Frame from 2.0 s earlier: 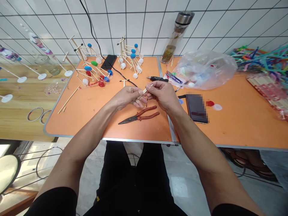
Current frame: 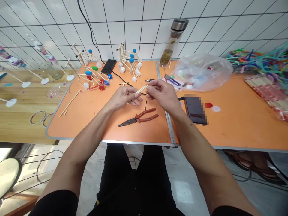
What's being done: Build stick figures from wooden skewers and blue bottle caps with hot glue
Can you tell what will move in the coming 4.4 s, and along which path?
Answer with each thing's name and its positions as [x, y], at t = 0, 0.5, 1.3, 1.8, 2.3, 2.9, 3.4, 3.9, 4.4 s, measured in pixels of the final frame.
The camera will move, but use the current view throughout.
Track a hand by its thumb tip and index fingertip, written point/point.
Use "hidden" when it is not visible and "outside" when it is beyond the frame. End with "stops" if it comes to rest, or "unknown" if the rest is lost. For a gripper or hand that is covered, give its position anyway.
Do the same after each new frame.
red-handled needle-nose pliers: [137, 119] [137, 119] [144, 83] [145, 84] [144, 87] [144, 86] [145, 87] [145, 88] [140, 103]
pair of short wooden sticks: [142, 89] [131, 79] [118, 73] [134, 81] [136, 85] [136, 86] [137, 87] [136, 87] [117, 73]
left hand: [145, 93]/[141, 96] [135, 83]/[132, 86] [122, 75]/[121, 78] [138, 85]/[135, 88] [139, 89]/[137, 93] [138, 91]/[136, 94] [140, 92]/[137, 94] [141, 91]/[137, 93] [123, 75]/[121, 78]
right hand: [144, 87]/[148, 88] [143, 121]/[140, 117] [146, 91]/[142, 91] [142, 89]/[143, 91] [144, 94]/[141, 93] [146, 94]/[143, 92] [144, 94]/[146, 97] [141, 94]/[147, 98] [138, 109]/[143, 108]

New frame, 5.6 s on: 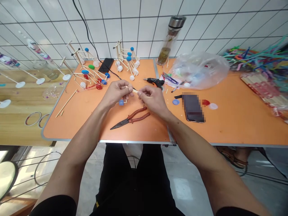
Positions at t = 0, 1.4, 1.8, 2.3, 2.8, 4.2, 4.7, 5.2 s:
pair of short wooden sticks: [133, 90] [132, 87] [127, 84] [127, 84] [127, 84] [130, 88] stops
long wooden stick: [168, 62] [168, 62] [168, 62] hidden hidden [144, 80] [140, 80] [142, 77]
left hand: [138, 89]/[132, 89] [137, 86]/[131, 87] [133, 81]/[127, 85] [133, 79]/[127, 84] [134, 80]/[127, 84] [135, 84]/[129, 86] [133, 83]/[127, 85] [136, 85]/[130, 86]
right hand: [137, 92]/[138, 96] [132, 94]/[135, 98] [171, 61]/[167, 62] unknown

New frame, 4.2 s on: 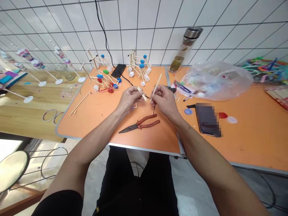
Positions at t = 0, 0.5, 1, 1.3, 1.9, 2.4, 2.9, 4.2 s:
left hand: [147, 90]/[141, 91] [145, 90]/[138, 91] [148, 92]/[141, 92] [148, 95]/[142, 95] [148, 94]/[144, 95] [150, 97]/[148, 98] [150, 97]/[147, 98] [145, 90]/[143, 89]
right hand: [152, 98]/[153, 94] [146, 95]/[150, 97] [147, 95]/[152, 95] [148, 95]/[150, 95] [149, 91]/[150, 91] [146, 92]/[150, 96] stops

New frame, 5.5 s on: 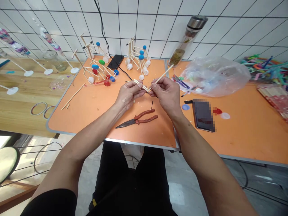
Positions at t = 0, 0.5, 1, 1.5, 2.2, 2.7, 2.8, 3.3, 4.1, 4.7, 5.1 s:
pair of short wooden sticks: [141, 86] [142, 86] [142, 86] [140, 84] [143, 79] [141, 86] stops
long wooden stick: [162, 76] [162, 76] [161, 77] [153, 81] [158, 79] [153, 81] [152, 82] [152, 82] [151, 83] [160, 78] [161, 78]
left hand: [146, 81]/[141, 84] [146, 82]/[141, 85] [146, 82]/[141, 85] [145, 82]/[143, 83] [142, 78]/[142, 82] [152, 88]/[144, 92] [152, 87]/[143, 91] [147, 89]/[141, 87] [150, 84]/[145, 87] [146, 78]/[141, 85] [148, 78]/[141, 86]
right hand: [149, 81]/[153, 86] [149, 81]/[153, 86] [149, 81]/[153, 87] [143, 85]/[147, 89] [149, 85]/[151, 89] [144, 88]/[149, 93] [144, 89]/[149, 93] [141, 89]/[147, 95] [142, 88]/[149, 95] [149, 82]/[152, 85] [149, 81]/[153, 85]

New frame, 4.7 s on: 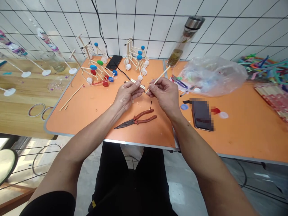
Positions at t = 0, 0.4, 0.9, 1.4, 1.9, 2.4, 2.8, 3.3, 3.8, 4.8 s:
pair of short wooden sticks: [138, 84] [139, 85] [139, 85] [140, 85] [140, 86] [139, 86] [140, 85] [141, 86] [138, 84] [145, 99]
left hand: [145, 78]/[139, 85] [146, 78]/[139, 87] [146, 79]/[140, 86] [146, 80]/[141, 85] [147, 81]/[141, 85] [147, 81]/[141, 86] [148, 81]/[143, 85] [147, 80]/[142, 86] [145, 78]/[138, 85] [146, 97]/[147, 97]
right hand: [148, 82]/[151, 86] [147, 81]/[151, 85] [147, 81]/[151, 86] [148, 83]/[152, 87] [143, 86]/[150, 86] [143, 87]/[150, 86] [142, 88]/[150, 86] [145, 85]/[149, 87] [148, 84]/[149, 84] [150, 82]/[156, 84]

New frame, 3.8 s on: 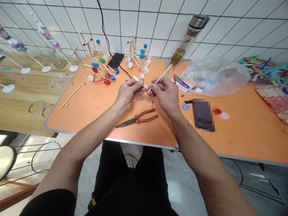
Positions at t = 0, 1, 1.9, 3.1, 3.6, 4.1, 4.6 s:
pair of short wooden sticks: [141, 82] [147, 99] [145, 103] stops
long wooden stick: [160, 78] [164, 78] [145, 82] [150, 58] [141, 55] [140, 59] [140, 59]
left hand: [148, 77]/[141, 84] [148, 96]/[149, 96] [146, 85]/[148, 85] [131, 70]/[131, 67] [138, 52]/[135, 61] [139, 60]/[136, 62] [138, 70]/[135, 64]
right hand: [151, 83]/[152, 83] [153, 81]/[159, 83] [146, 89]/[143, 93] [146, 46]/[154, 50] [134, 40]/[143, 46] [135, 45]/[142, 51] [135, 45]/[143, 50]

